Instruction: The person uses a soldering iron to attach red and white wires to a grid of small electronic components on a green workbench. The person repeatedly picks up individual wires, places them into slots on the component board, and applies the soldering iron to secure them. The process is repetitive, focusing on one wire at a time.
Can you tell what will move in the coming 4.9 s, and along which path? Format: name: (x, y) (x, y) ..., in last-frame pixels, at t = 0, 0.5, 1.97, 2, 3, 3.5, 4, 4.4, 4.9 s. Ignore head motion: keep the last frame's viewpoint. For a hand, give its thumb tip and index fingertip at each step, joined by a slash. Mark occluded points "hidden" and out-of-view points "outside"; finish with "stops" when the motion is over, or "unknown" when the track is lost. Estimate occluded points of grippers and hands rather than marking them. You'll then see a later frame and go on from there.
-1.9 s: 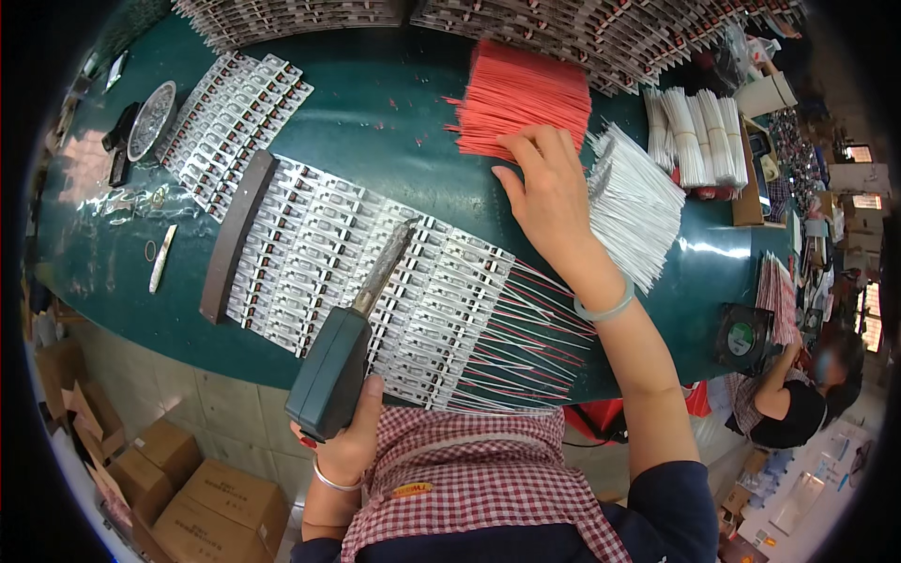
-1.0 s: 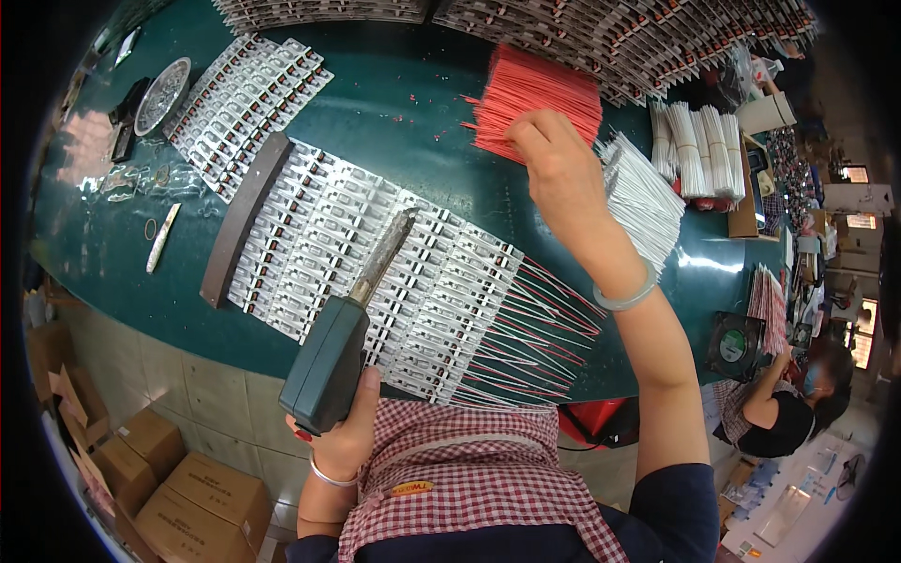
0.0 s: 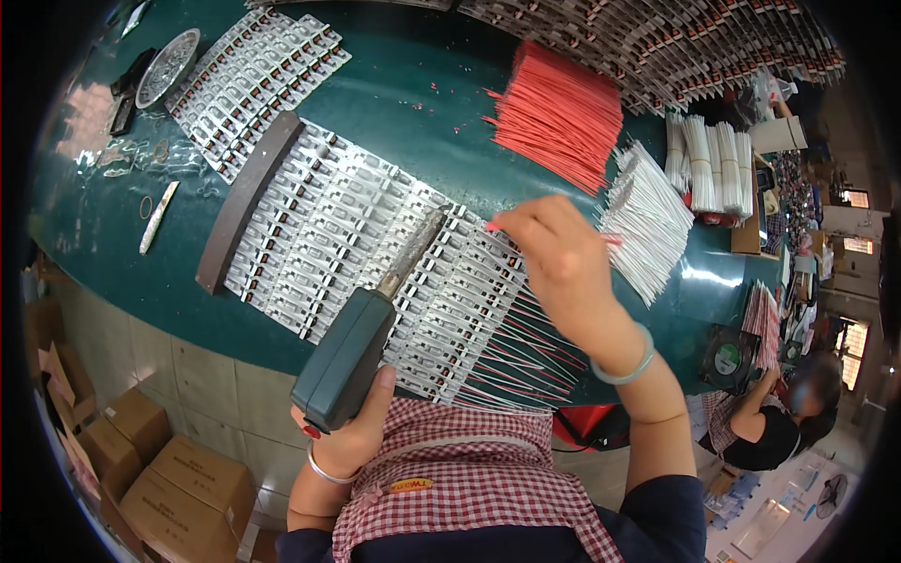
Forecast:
dark green soldering gun: (359, 324) (388, 324) (342, 324) (336, 325) (323, 317) (349, 314) (384, 312) (396, 313) (401, 308)
small bunch of red wires: (552, 232) (543, 249) (551, 110) (572, 96) (598, 165) (548, 238) (549, 246) stops
single red wire: hidden hidden (577, 230) (577, 197) (503, 114) stops
left hand: (387, 370)/(369, 348) (402, 368)/(390, 349) (371, 372)/(351, 343) (366, 371)/(344, 340) (355, 363)/(331, 331) (374, 366)/(355, 332) (406, 367)/(391, 343) (408, 362)/(396, 342) (410, 356)/(400, 341)
right hand: (525, 242)/(504, 223) (496, 264)/(490, 237) (547, 134)/(533, 110) (566, 90)/(553, 59) (530, 206)/(529, 200) (515, 241)/(497, 217) (501, 253)/(492, 227) stops

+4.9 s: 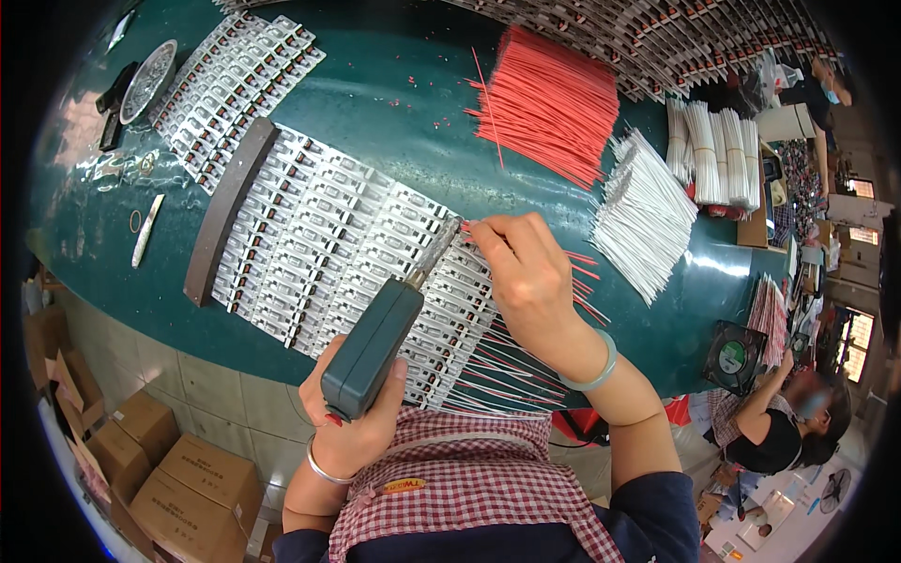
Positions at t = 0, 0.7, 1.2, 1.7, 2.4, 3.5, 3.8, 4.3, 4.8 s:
dark green soldering gun: (387, 314) (304, 332) (320, 345) (369, 332) (364, 334) (370, 340) (372, 342) (353, 353) (365, 355)
small bunch of red wires: (539, 248) (536, 249) (536, 259) (531, 258) (530, 259) (524, 268) (524, 269) (523, 269) (518, 278)
left hand: (397, 363)/(386, 348) (364, 393)/(326, 345) (364, 396)/(332, 356) (389, 380)/(374, 357) (388, 382)/(373, 363) (386, 388)/(371, 365) (385, 389)/(373, 370) (381, 394)/(360, 375) (382, 398)/(368, 379)
right hand: (490, 255)/(480, 227) (488, 250)/(478, 223) (486, 265)/(476, 238) (482, 265)/(475, 240) (479, 266)/(473, 240) (473, 277)/(464, 251) (472, 279)/(465, 252) (473, 280)/(468, 252) (469, 293)/(460, 264)

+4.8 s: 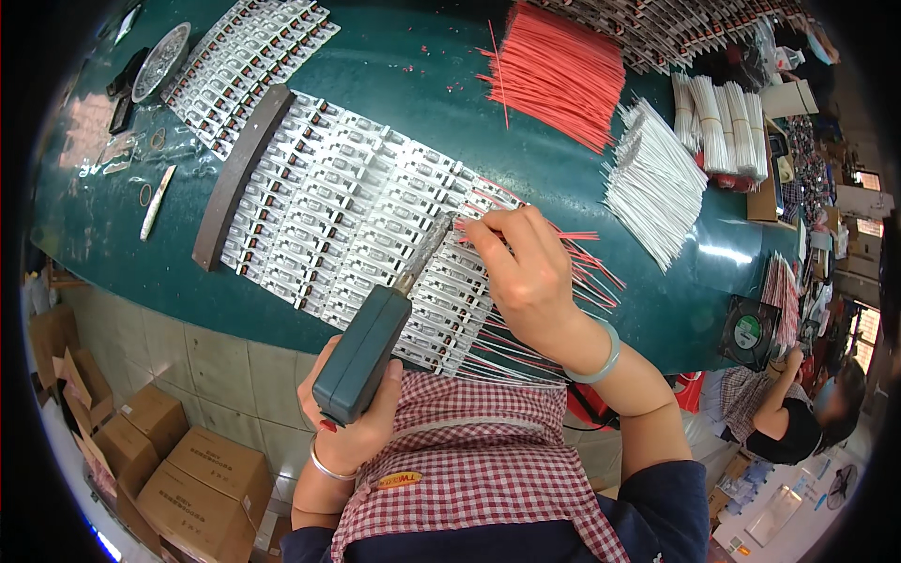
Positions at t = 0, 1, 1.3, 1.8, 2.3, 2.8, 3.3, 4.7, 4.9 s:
dark green soldering gun: (376, 321) (362, 334) (372, 335) (363, 339) (355, 347) (372, 345) (358, 353) (364, 356) (348, 362)
small bunch of red wires: (534, 238) (530, 248) (526, 248) (526, 250) (522, 259) (518, 260) (517, 260) (508, 270) (507, 270)
left hand: (393, 366)/(379, 346) (385, 376)/(372, 359) (386, 377)/(376, 359) (383, 380)/(370, 360) (380, 388)/(365, 366) (383, 389)/(373, 366) (379, 394)/(366, 373) (379, 398)/(365, 376) (375, 400)/(355, 376)
right hand: (483, 255)/(475, 224) (481, 263)/(471, 233) (475, 266)/(467, 235) (475, 263)/(471, 236) (473, 274)/(462, 245) (472, 278)/(462, 246) (470, 275)/(462, 248) (460, 271)/(451, 257) (459, 277)/(451, 255)

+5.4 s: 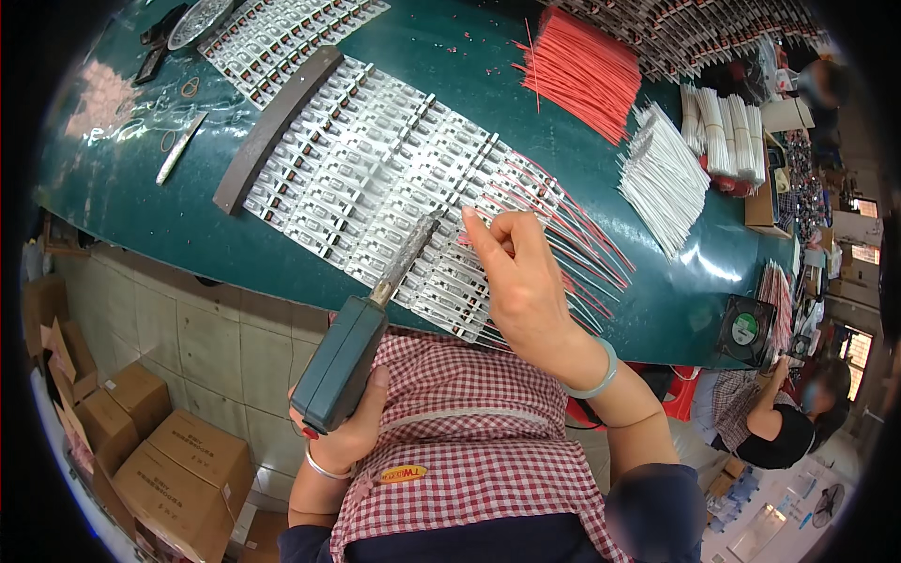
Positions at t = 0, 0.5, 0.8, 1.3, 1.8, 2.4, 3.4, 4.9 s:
dark green soldering gun: (352, 331) (369, 332) (374, 330) (359, 337) (362, 345) (371, 344) (365, 355) (363, 362)
small bunch of red wires: (527, 246) (523, 253) (522, 250) (522, 251) (517, 260) (516, 259) (511, 267) (506, 276)
left hand: (382, 373)/(361, 348) (386, 378)/(372, 354) (385, 375)/(374, 354) (380, 379)/(365, 359) (380, 384)/(368, 366) (382, 387)/(372, 369) (377, 395)/(367, 377) (375, 404)/(365, 388)
right hand: (485, 261)/(468, 219) (483, 264)/(468, 239) (484, 262)/(468, 237) (481, 256)/(468, 241) (475, 265)/(463, 253) (468, 262)/(463, 256) (465, 273)/(457, 264) (458, 285)/(451, 272)

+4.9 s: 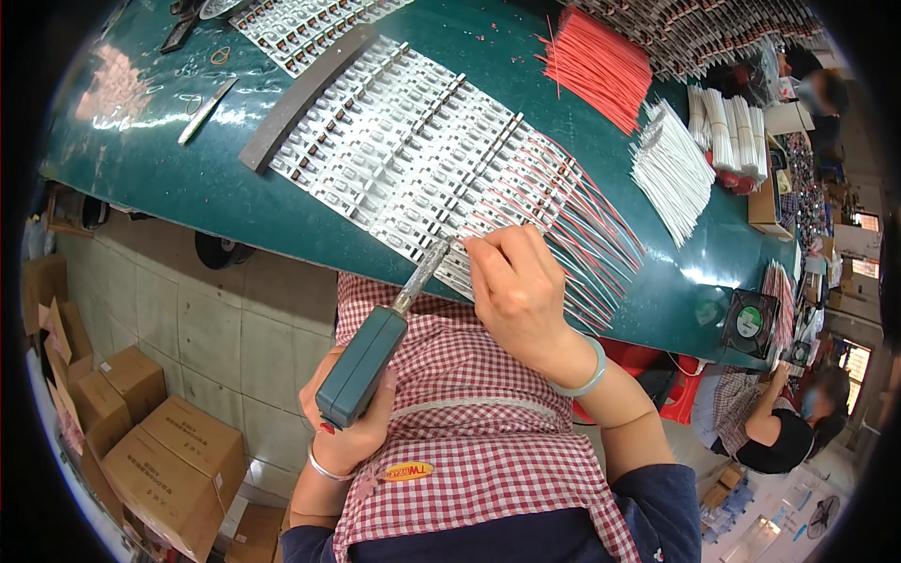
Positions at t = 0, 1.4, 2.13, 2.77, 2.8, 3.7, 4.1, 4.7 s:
dark green soldering gun: (376, 336) (325, 330) (324, 333) (328, 329) (330, 329) (323, 340) (328, 342) (366, 345)
small bunch of red wires: (524, 253) (515, 200) stops
single red wire: (555, 56) (533, 12) hidden hidden hidden hidden hidden hidden
small bunch of red wires: hidden hidden hidden (595, 82) (597, 81) (654, 123) (483, 247) (467, 262)
left hand: (385, 381)/(377, 362) (358, 364)/(338, 336) (360, 368)/(341, 342) (361, 372)/(337, 339) (362, 372)/(338, 339) (361, 376)/(341, 350) (365, 386)/(348, 359) (379, 389)/(369, 371)
right hand: (478, 258)/(473, 243) (538, 19)/(550, 19) (585, 87)/(590, 85) (587, 84)/(588, 80) (588, 84)/(589, 79) (593, 116)/(589, 120) (499, 257)/(478, 244) (478, 277)/(464, 257)

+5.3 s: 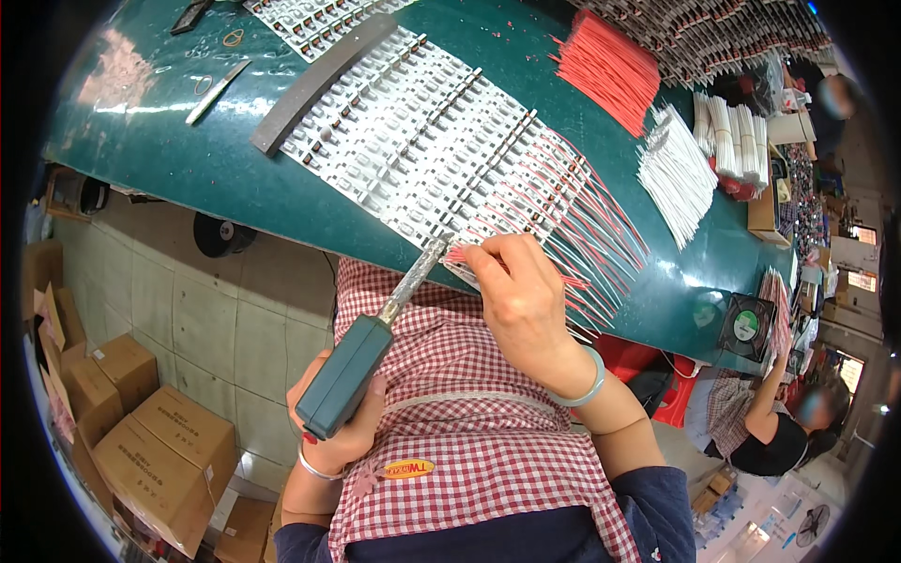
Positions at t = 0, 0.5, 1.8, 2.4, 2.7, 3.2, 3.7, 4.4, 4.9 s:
dark green soldering gun: (358, 345) (352, 351) (350, 351) (295, 343) (299, 340) (318, 330) (320, 327) (319, 326) (329, 316)
small bunch of red wires: (474, 256) (470, 264) (465, 266) (447, 255) (409, 230) (411, 225) (411, 223) (418, 212) (418, 213)
left hand: (374, 386)/(366, 366) (369, 391)/(357, 370) (365, 390)/(356, 370) (333, 383)/(318, 353) (330, 372)/(312, 350) (338, 364)/(327, 350) (338, 366)/(325, 349) (339, 362)/(325, 344) (343, 356)/(333, 338)
right hand: (486, 277)/(473, 249) (479, 279)/(470, 257) (477, 284)/(466, 258) (466, 276)/(450, 247) (424, 252)/(408, 222) (428, 245)/(410, 217) (429, 245)/(411, 214) (437, 238)/(421, 204) (432, 234)/(419, 202)

